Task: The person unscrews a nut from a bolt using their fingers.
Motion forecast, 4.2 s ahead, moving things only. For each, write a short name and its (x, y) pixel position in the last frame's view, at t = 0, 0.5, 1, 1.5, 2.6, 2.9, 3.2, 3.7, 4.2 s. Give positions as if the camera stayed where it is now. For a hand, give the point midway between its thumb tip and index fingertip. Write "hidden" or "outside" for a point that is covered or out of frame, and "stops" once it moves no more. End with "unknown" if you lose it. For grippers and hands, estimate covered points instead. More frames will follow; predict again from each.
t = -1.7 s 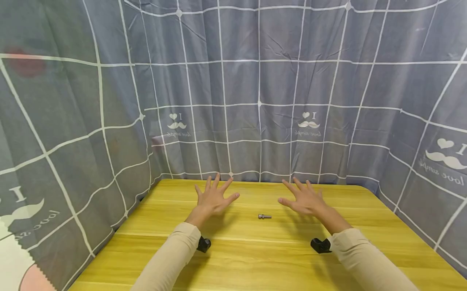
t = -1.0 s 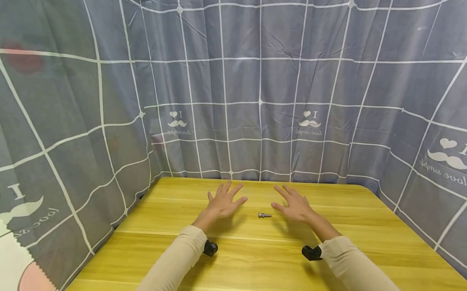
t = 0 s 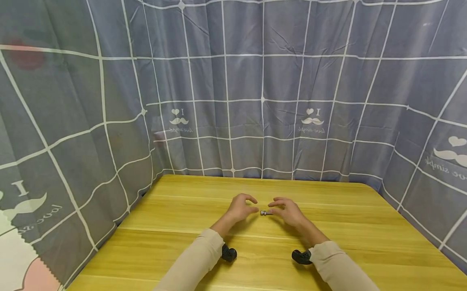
silver metal bolt: (266, 213) (266, 213) (266, 212) (267, 205) (266, 186) (266, 181) (268, 177) stops
small silver hex nut: (265, 213) (265, 213) (265, 212) (267, 205) (265, 186) (265, 181) (267, 177) stops
left hand: (256, 207) (261, 214) (261, 214) (263, 207) (261, 186) (260, 182) (263, 178) stops
right hand: (267, 209) (266, 214) (266, 214) (268, 206) (267, 185) (267, 181) (269, 176) (268, 174) (266, 174)

